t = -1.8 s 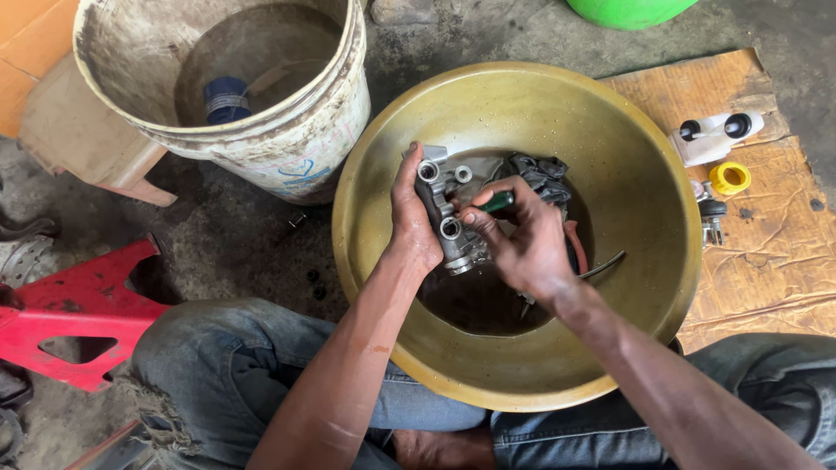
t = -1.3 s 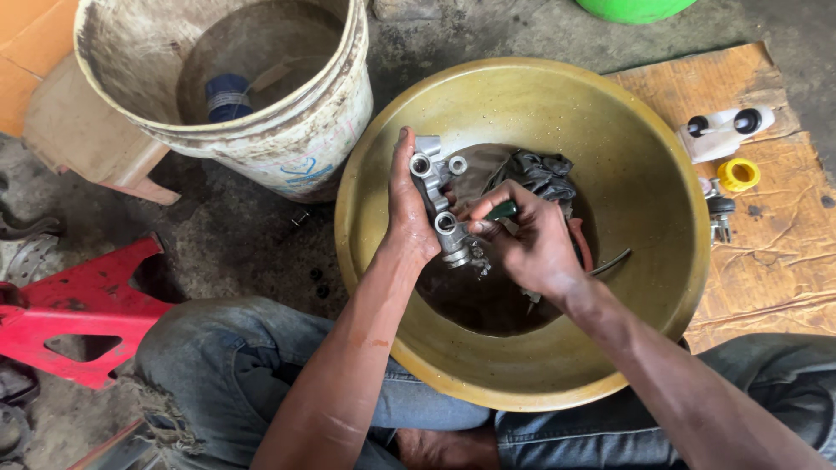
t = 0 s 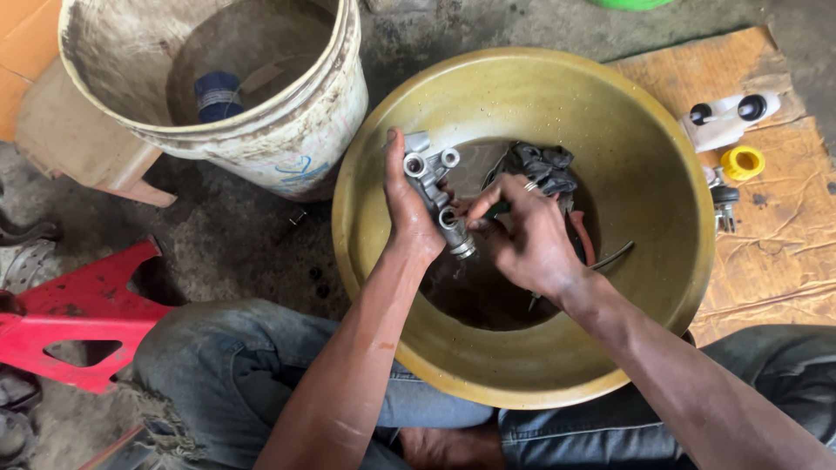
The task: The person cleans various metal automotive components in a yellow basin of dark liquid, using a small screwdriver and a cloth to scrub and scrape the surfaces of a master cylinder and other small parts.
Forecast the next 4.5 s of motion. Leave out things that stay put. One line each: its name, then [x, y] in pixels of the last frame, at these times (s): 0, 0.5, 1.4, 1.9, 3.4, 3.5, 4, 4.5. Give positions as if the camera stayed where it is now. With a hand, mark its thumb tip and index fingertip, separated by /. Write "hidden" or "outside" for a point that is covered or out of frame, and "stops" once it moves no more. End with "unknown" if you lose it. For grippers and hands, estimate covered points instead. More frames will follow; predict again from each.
silver metal master cylinder: [435, 195] [435, 192] [433, 192] [443, 185] [448, 189] [446, 192] [450, 190] [458, 193]
small green-handled screwdriver: [494, 210] [496, 208] [491, 211] [486, 226] hidden hidden hidden [496, 221]
left hand: [391, 140]/[436, 149] [380, 142]/[426, 159] [376, 136]/[421, 150] [420, 143]/[438, 153] [406, 125]/[439, 144] [408, 123]/[439, 147] [408, 125]/[440, 147] [441, 131]/[458, 143]
right hand: [491, 222]/[483, 210] [499, 221]/[484, 206] [472, 220]/[475, 202] [478, 213]/[481, 229] [481, 220]/[476, 219] [476, 227]/[470, 223] [483, 223]/[479, 218] [481, 225]/[474, 214]

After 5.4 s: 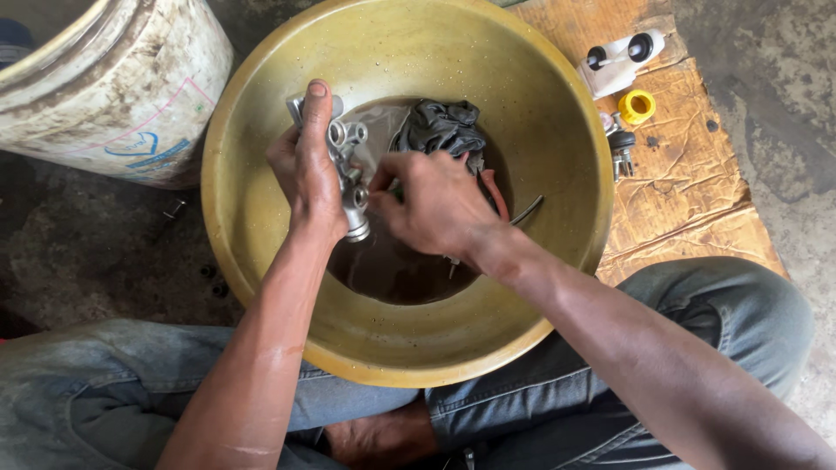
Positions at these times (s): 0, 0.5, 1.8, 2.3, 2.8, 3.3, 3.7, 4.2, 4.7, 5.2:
left hand: [315, 94]/[341, 128] [330, 89]/[339, 136] [335, 91]/[350, 124] [345, 97]/[355, 131] [336, 90]/[333, 137] [347, 98]/[353, 135] [337, 93]/[332, 144] [295, 78]/[336, 101] [300, 78]/[350, 109] [297, 75]/[345, 121]
right hand: [377, 192]/[373, 184] [380, 198]/[379, 190] [402, 211]/[389, 201] [391, 217]/[383, 211] [378, 209]/[382, 205] [382, 210]/[373, 198] [387, 205]/[377, 197] [373, 203]/[367, 191] [386, 195]/[369, 180] [378, 205]/[366, 194]

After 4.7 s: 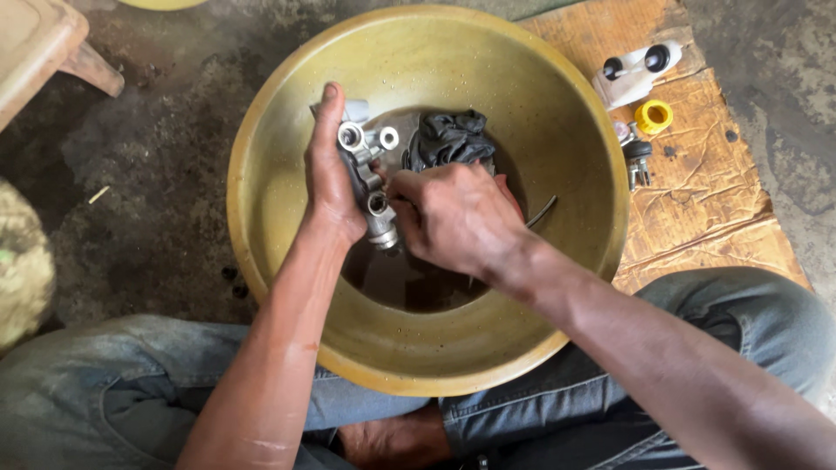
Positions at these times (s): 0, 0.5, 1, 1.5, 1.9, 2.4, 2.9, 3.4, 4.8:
silver metal master cylinder: [366, 172] [362, 175] [361, 175] [361, 176] [362, 176] [344, 176] [342, 171] [352, 170] [371, 180]
small green-handled screwdriver: hidden hidden hidden hidden [402, 205] [454, 212] [420, 198] [428, 171] hidden
dark wet cloth: [451, 138] [451, 138] [451, 138] [451, 138] [451, 138] [451, 138] [451, 138] [439, 146] [408, 189]
left hand: [326, 94]/[371, 122] [322, 91]/[367, 133] [319, 94]/[367, 132] [313, 95]/[359, 128] [319, 99]/[365, 132] [282, 102]/[350, 134] [280, 105]/[339, 137] [295, 107]/[339, 127] [329, 106]/[377, 132]
right hand: [406, 205]/[389, 190] [399, 215]/[387, 204] [398, 212]/[390, 206] [392, 215]/[389, 206] [408, 208]/[393, 210] [461, 221]/[439, 200] [426, 205]/[417, 174] [395, 186]/[388, 180] [389, 214]/[390, 193]

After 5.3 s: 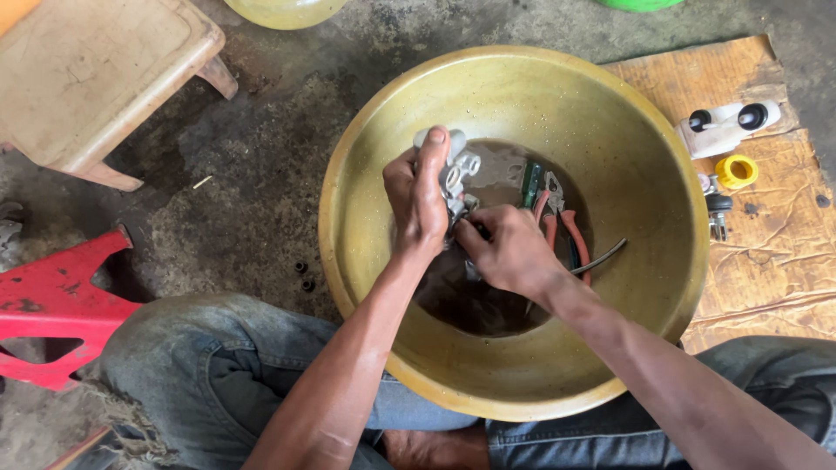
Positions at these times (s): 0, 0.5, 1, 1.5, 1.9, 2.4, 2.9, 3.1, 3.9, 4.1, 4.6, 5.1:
silver metal master cylinder: [452, 187] [420, 177] [429, 180] [472, 195] [469, 188] [469, 179] [470, 177] [468, 173] [470, 176] [471, 191] stops
small green-handled screwdriver: hidden [509, 296] [547, 180] [511, 172] [512, 196] [513, 203] [508, 215] [507, 209] [513, 202] [510, 208] stops
dark wet cloth: [470, 235] [472, 286] [486, 288] [480, 299] stops
left hand: [434, 133]/[458, 161] [357, 123]/[415, 129] [379, 121]/[433, 143] [479, 170]/[496, 163] [471, 157]/[493, 144] [470, 152]/[487, 132] [474, 157]/[487, 132] [474, 153]/[483, 127] [469, 152]/[481, 131] [468, 168]/[493, 155] [468, 182]/[499, 163] [472, 181]/[505, 152]
right hand: [460, 229]/[466, 242] [480, 223]/[488, 244] [527, 185]/[519, 187] [493, 191]/[507, 164] [484, 216]/[490, 203] [486, 217]/[488, 205] [498, 217]/[487, 213] [497, 213]/[488, 208] [498, 216]/[492, 206] [492, 225]/[488, 216] [487, 229]/[479, 216] [483, 219]/[481, 211]

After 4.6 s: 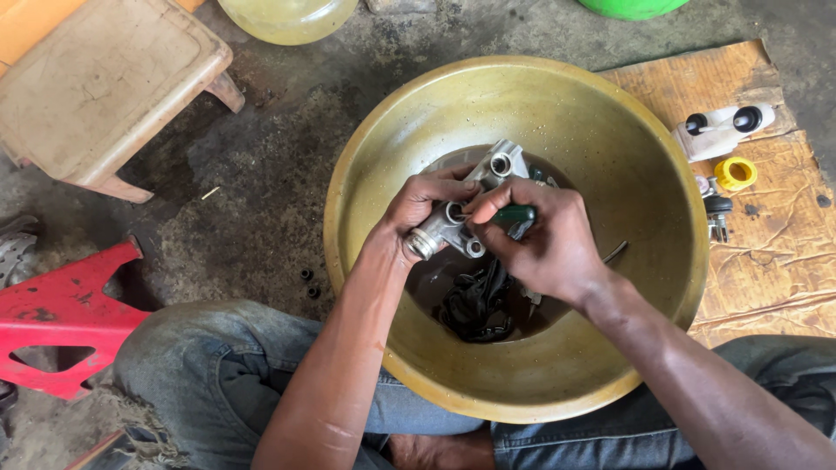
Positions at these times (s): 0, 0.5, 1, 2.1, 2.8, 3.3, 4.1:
silver metal master cylinder: [470, 197] [472, 192] [472, 183] [469, 177] [455, 170] [461, 169] [455, 177]
small green-handled screwdriver: [504, 214] [509, 213] [511, 208] [512, 212] [501, 209] [490, 225] [481, 212]
left hand: [470, 186]/[501, 167] [474, 184]/[506, 156] [471, 165]/[498, 146] [466, 153]/[481, 131] [459, 145]/[454, 117] [486, 162]/[469, 113] [460, 148]/[455, 114]
right hand: [490, 231]/[481, 219] [485, 221]/[483, 213] [478, 219]/[487, 213] [490, 222]/[489, 215] [490, 221]/[484, 201] [495, 214]/[487, 245] [487, 215]/[493, 209]

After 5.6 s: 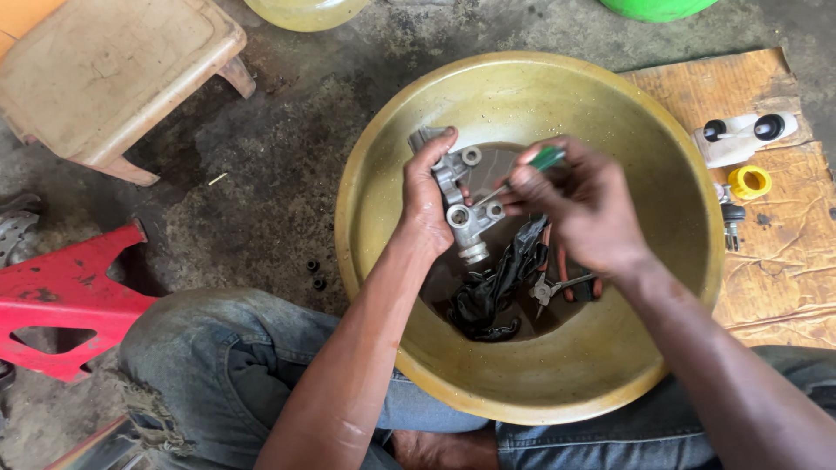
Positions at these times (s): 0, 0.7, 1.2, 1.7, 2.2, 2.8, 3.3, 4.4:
silver metal master cylinder: [452, 193] [441, 186] [440, 189] [442, 184] [445, 178] [435, 172] [436, 160] [444, 163]
small green-handled screwdriver: [525, 174] [506, 208] [496, 214] [509, 207] [491, 211] [483, 223] stops
left hand: [450, 135]/[461, 152] [423, 147]/[430, 152] [427, 142]/[432, 146] [445, 145]/[438, 139] [458, 147]/[452, 146] [440, 144]/[429, 134] [452, 147]/[445, 153] [467, 161]/[460, 163]
right hand: [516, 180]/[513, 176] [500, 216]/[490, 202] [497, 220]/[482, 212] [503, 221]/[497, 205] [505, 220]/[494, 211] [497, 237]/[485, 225] [479, 231]/[477, 219] [481, 223]/[479, 223]

